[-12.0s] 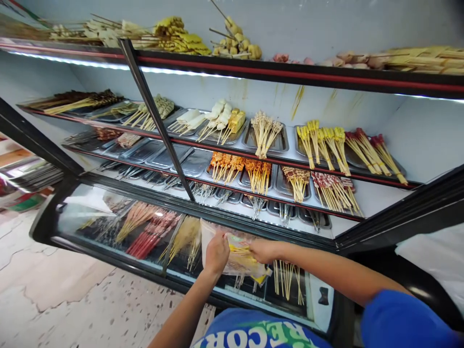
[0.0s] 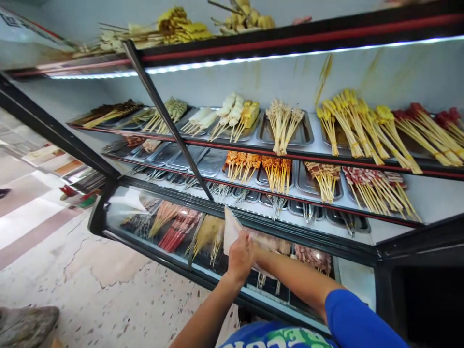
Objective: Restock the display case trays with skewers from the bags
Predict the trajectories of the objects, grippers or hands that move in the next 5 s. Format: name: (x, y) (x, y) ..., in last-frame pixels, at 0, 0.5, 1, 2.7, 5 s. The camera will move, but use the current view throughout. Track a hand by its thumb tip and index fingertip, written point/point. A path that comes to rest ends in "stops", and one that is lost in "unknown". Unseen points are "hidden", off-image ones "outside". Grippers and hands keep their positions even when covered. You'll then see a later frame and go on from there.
clear printed plastic bag: (243, 244) (258, 251) (266, 250) hidden (288, 275)
left hand: (249, 237)/(251, 239) (258, 234)/(260, 237) (251, 228)/(253, 231) unknown

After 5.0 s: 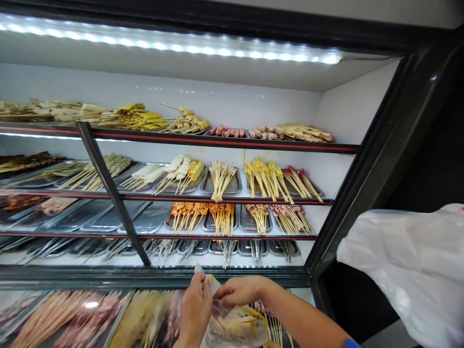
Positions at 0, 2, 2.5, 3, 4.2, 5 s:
clear printed plastic bag: (232, 321) hidden hidden hidden (225, 294) (240, 295)
bunch of yellow skewers: hidden (271, 175) (275, 175) (280, 174) (255, 299) (252, 300)

